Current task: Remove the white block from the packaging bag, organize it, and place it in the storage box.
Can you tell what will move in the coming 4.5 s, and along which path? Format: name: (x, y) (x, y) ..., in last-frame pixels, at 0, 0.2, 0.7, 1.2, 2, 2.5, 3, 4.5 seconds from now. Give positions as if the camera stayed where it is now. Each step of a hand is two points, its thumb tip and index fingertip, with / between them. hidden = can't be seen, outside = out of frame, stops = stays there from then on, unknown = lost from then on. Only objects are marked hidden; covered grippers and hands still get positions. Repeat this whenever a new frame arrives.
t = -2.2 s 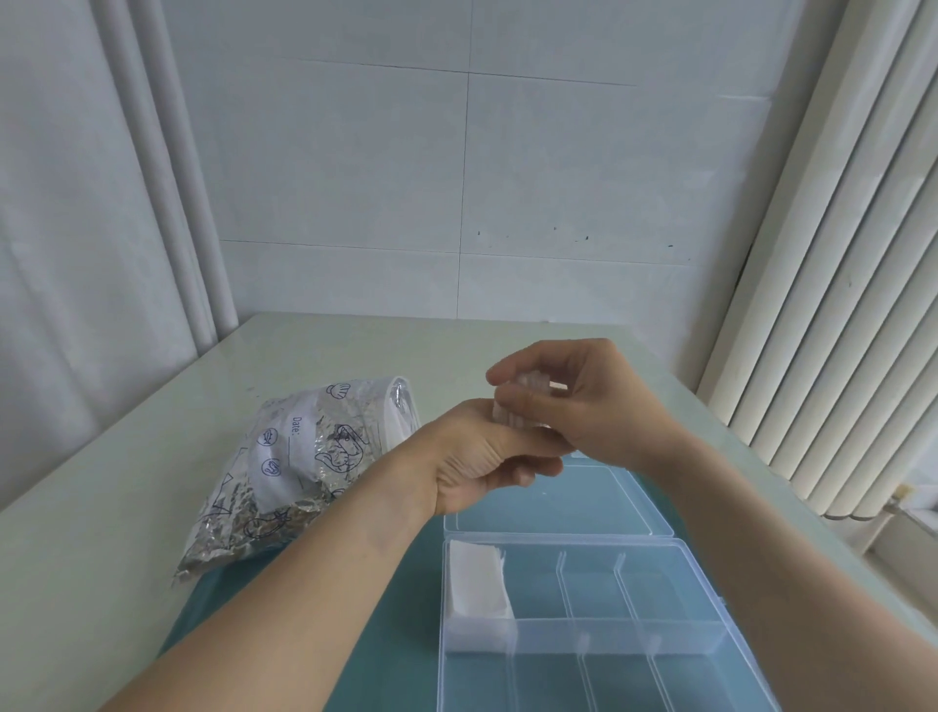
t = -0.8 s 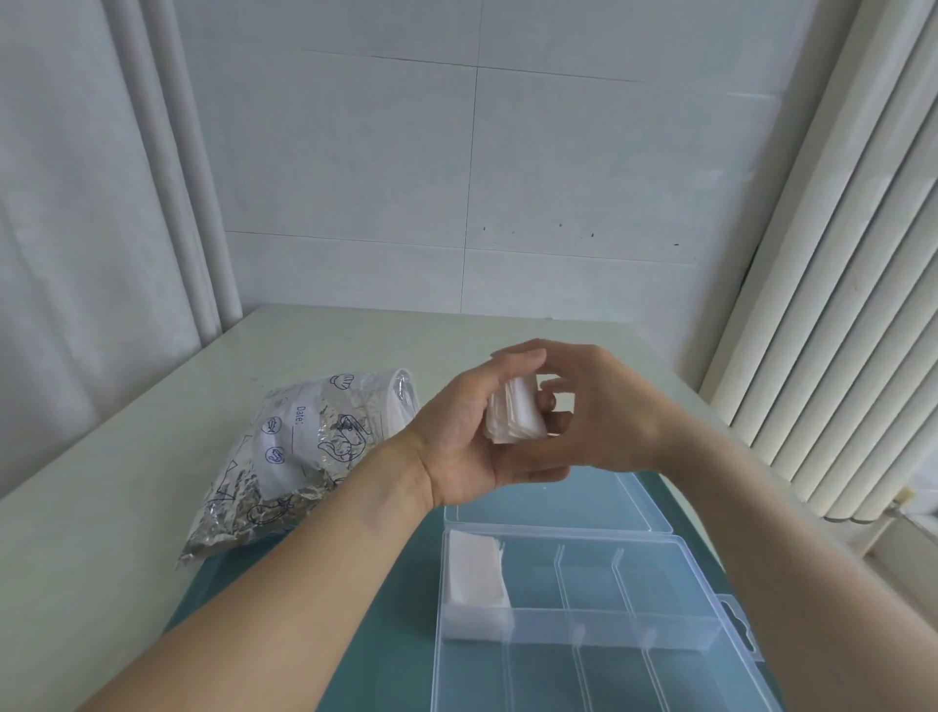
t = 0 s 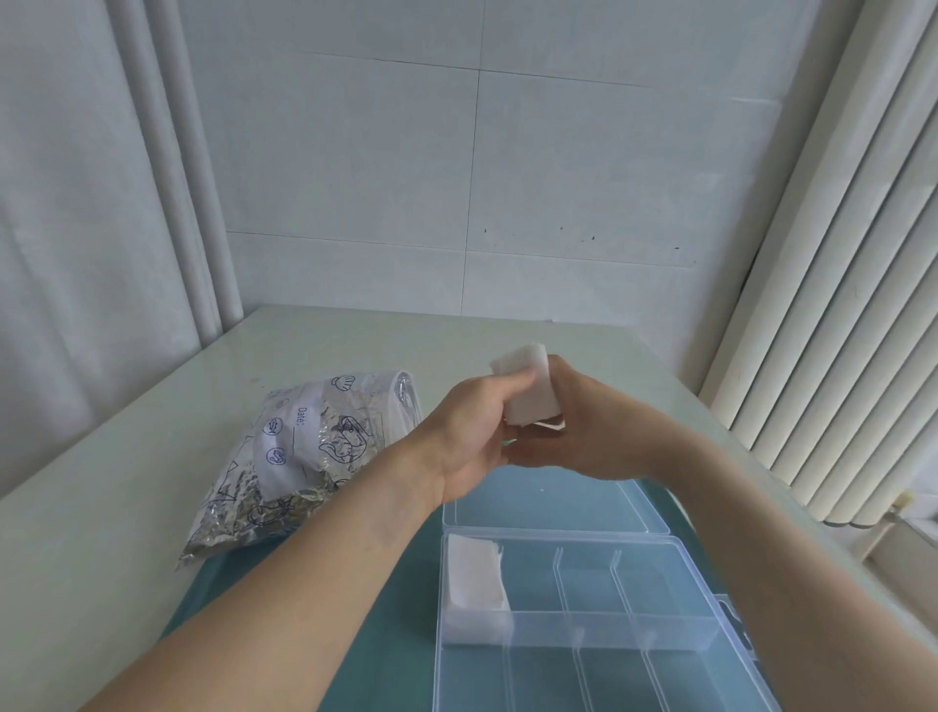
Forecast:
left hand: (532, 376)/(563, 393) (537, 359)/(534, 381) (544, 358)/(542, 374) (531, 371)/(547, 369) (539, 370)/(529, 372) (526, 377)/(511, 377) (481, 344)/(529, 378) (513, 352)/(557, 372)
right hand: (503, 450)/(514, 379) (499, 451)/(513, 389) (502, 438)/(509, 422) (516, 448)/(514, 332) (549, 388)/(540, 391) (561, 381)/(552, 391) (544, 381)/(546, 380) (493, 420)/(501, 332)

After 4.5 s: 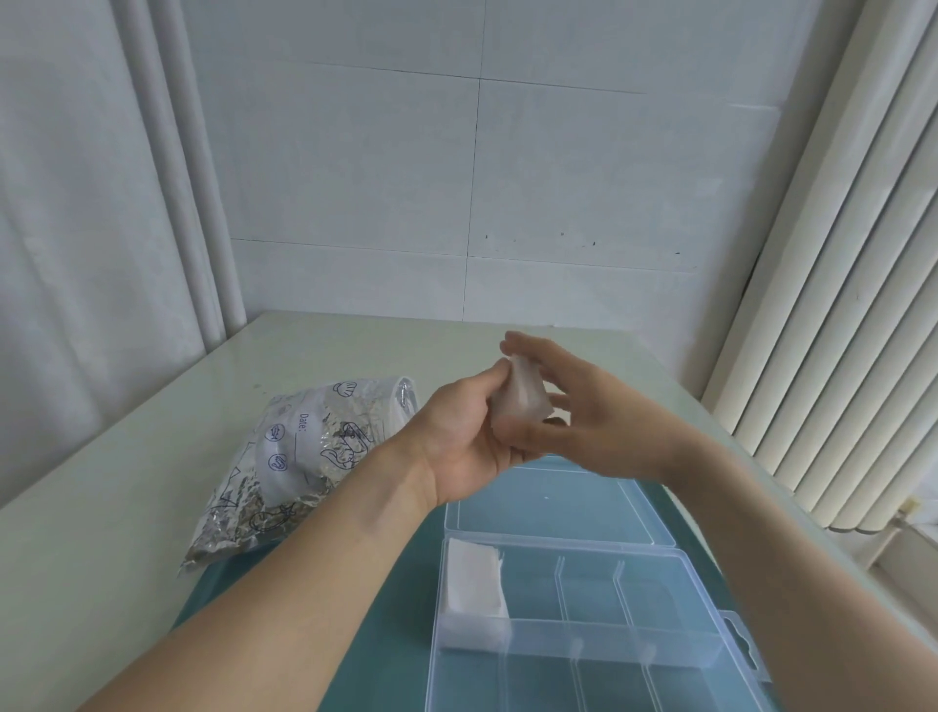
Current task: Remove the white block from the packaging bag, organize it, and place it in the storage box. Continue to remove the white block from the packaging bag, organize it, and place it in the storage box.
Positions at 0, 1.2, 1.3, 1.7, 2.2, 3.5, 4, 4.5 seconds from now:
printed silver foil bag: (308, 462) (308, 462) (308, 462) (308, 462) (308, 462) (330, 461) stops
stack of white pads: (520, 396) (531, 521) (535, 549) (538, 605) (523, 611) (514, 623) stops
left hand: (513, 358)/(558, 378) (531, 450)/(519, 497) (500, 459)/(490, 486) (486, 546)/(494, 520) (481, 550)/(490, 519) (300, 438)/(314, 437) (277, 436)/(288, 411) (269, 438)/(279, 444)
right hand: (494, 425)/(502, 338) (542, 527)/(536, 526) (545, 553)/(547, 555) (550, 597)/(555, 601) (530, 571)/(569, 599) (457, 603)/(454, 583) (418, 458)/(404, 429) (359, 465)/(381, 459)

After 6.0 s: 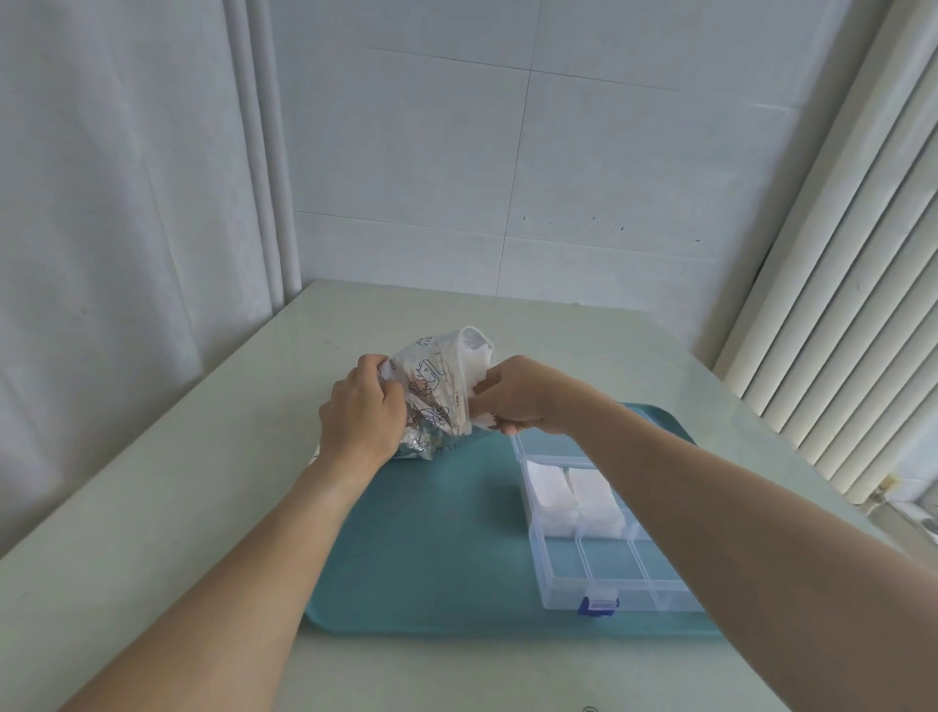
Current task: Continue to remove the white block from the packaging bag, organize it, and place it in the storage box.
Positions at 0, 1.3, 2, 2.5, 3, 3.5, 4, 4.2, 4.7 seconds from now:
stack of white pads: hidden (502, 392) (499, 426) (502, 398) (563, 371) (588, 357) (574, 358) (570, 345) (560, 322)
left hand: (383, 382)/(385, 367) (389, 381)/(388, 365) (389, 379)/(389, 364) (397, 373)/(379, 356) (407, 357)/(416, 341) (584, 307)/(610, 356) (577, 327)/(597, 341) (555, 316)/(574, 326) (538, 299)/(564, 305)
right hand: (456, 416)/(474, 414) (496, 412)/(507, 387) (505, 425)/(466, 417) (501, 398)/(484, 380) (560, 378)/(561, 365) (596, 349)/(596, 339) (590, 338)/(606, 340) (600, 337)/(604, 345) (586, 318)/(585, 327)

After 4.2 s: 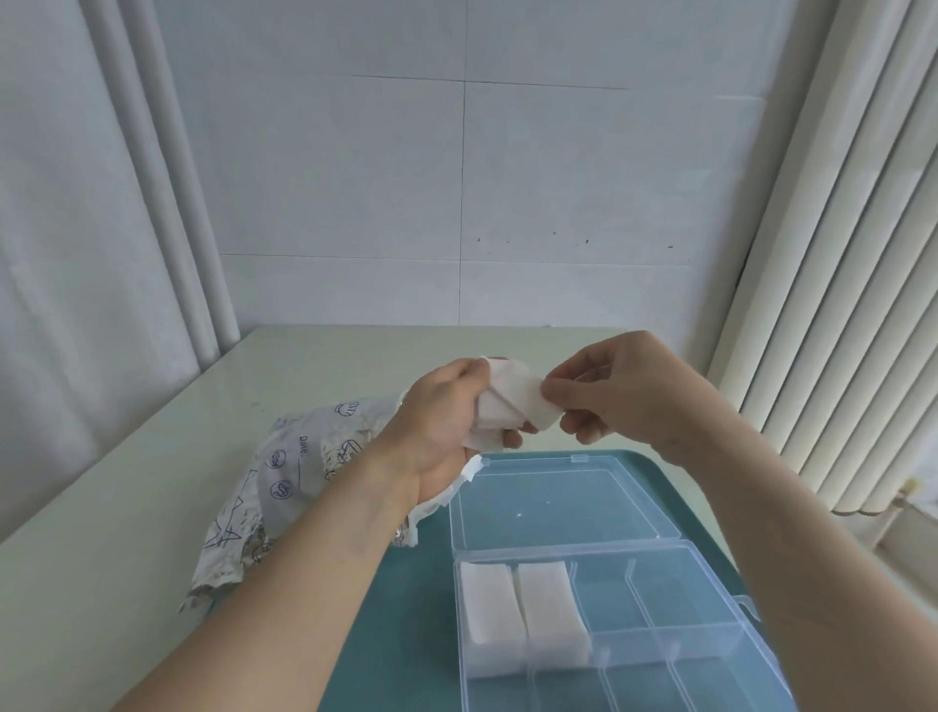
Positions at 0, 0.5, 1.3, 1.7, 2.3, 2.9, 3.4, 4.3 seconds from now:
stack of white pads: (509, 401) (495, 374) (513, 388) (514, 369) (501, 390) (513, 407) (501, 432) (511, 416)
left hand: (486, 366)/(514, 375) (464, 347)/(497, 351) (503, 355)/(531, 346) (466, 350)/(501, 348) (516, 379)/(520, 360) (553, 406)/(562, 388) (556, 412)/(550, 406) (559, 428)/(564, 419)
right hand: (544, 390)/(549, 399) (523, 366)/(524, 378) (504, 392)/(528, 387) (520, 375)/(533, 377) (496, 437)/(517, 360) (491, 466)/(483, 342) (487, 502)/(465, 379) (494, 465)/(476, 379)

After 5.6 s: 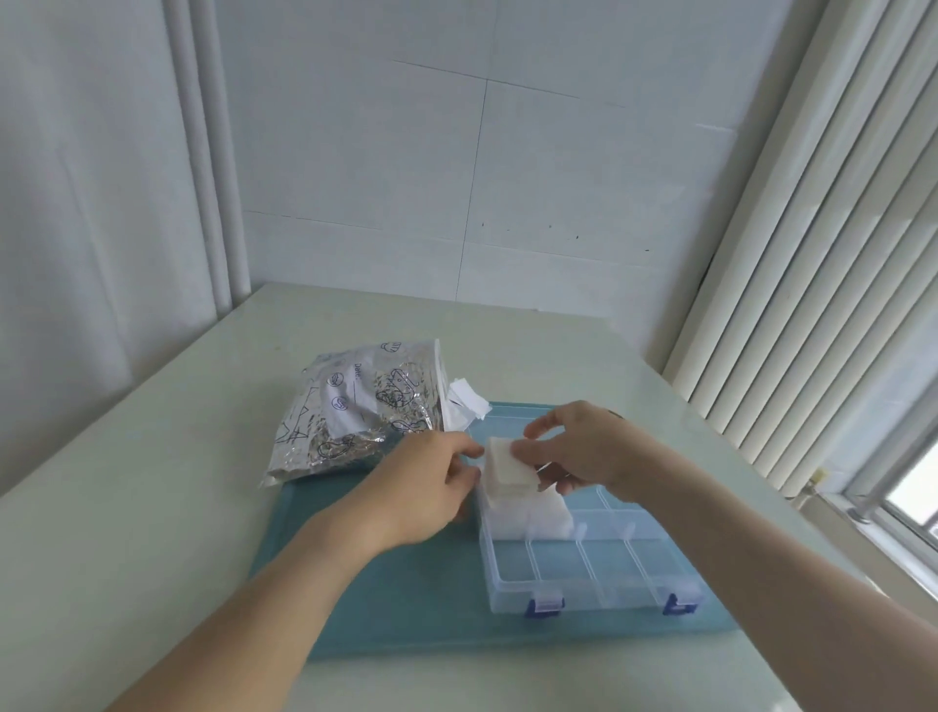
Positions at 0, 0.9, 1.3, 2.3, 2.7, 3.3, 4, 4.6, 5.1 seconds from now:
printed silver foil bag: (363, 408) (363, 408) (363, 408) (358, 397) (357, 403) (365, 401) (381, 404) (365, 387) (365, 387)
stack of white pads: (510, 467) (502, 489) (499, 500) (497, 486) stops
loose bunch of white pads: (466, 402) (466, 402) (466, 402) (458, 404) (441, 395) (427, 414) (515, 392) (577, 392) (557, 358)
left hand: (472, 461)/(483, 446) (493, 480)/(490, 471) (508, 483)/(487, 479) (426, 404)/(370, 360) (418, 413)/(370, 376) (384, 403)/(357, 372) (427, 411)/(408, 357) (582, 361)/(570, 361) (540, 340)/(551, 364)
right hand: (509, 449)/(522, 441) (519, 495)/(521, 483) (500, 497)/(499, 491) (472, 408)/(474, 398) (441, 390)/(449, 388) (430, 424)/(432, 399) (521, 398)/(530, 403) (574, 387)/(593, 382) (558, 344)/(568, 333)

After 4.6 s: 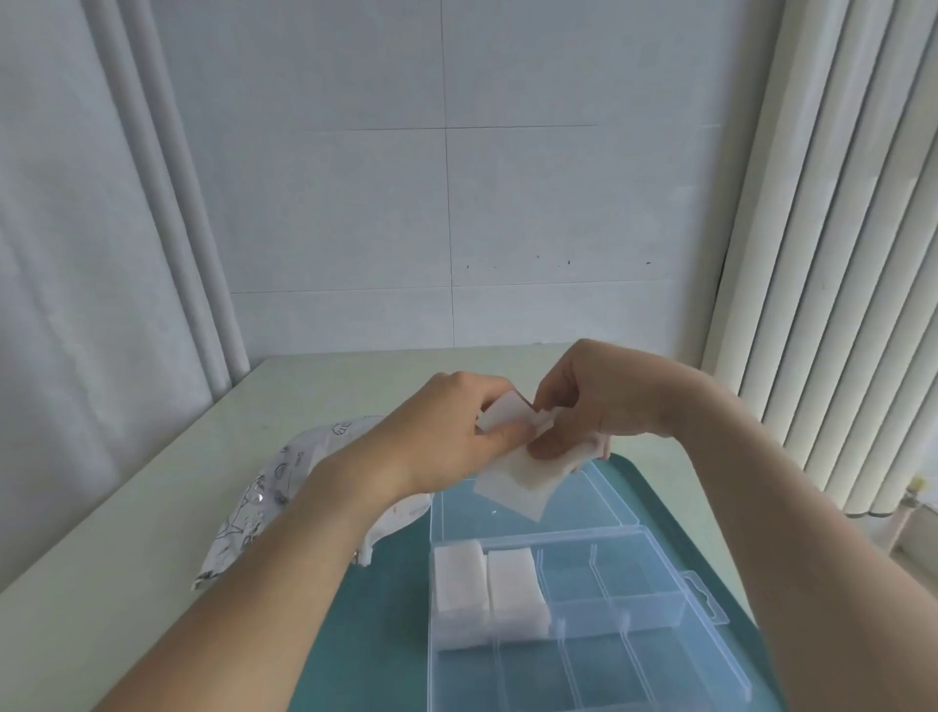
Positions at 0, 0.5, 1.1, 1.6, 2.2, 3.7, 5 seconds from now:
loose bunch of white pads: (528, 458) (513, 414) (481, 388) (499, 397) (508, 408) (465, 423) (460, 411)
left hand: (534, 418)/(525, 418) (492, 396)/(512, 420) (449, 370)/(471, 369) (464, 377)/(460, 372) (477, 381)/(498, 409) (500, 399)/(513, 390) (471, 352)/(506, 404)
right hand: (529, 449)/(544, 444) (512, 399)/(529, 382) (490, 396)/(494, 403) (500, 401)/(504, 389) (504, 410)/(520, 389) (474, 459)/(459, 366) (496, 376)/(498, 379)

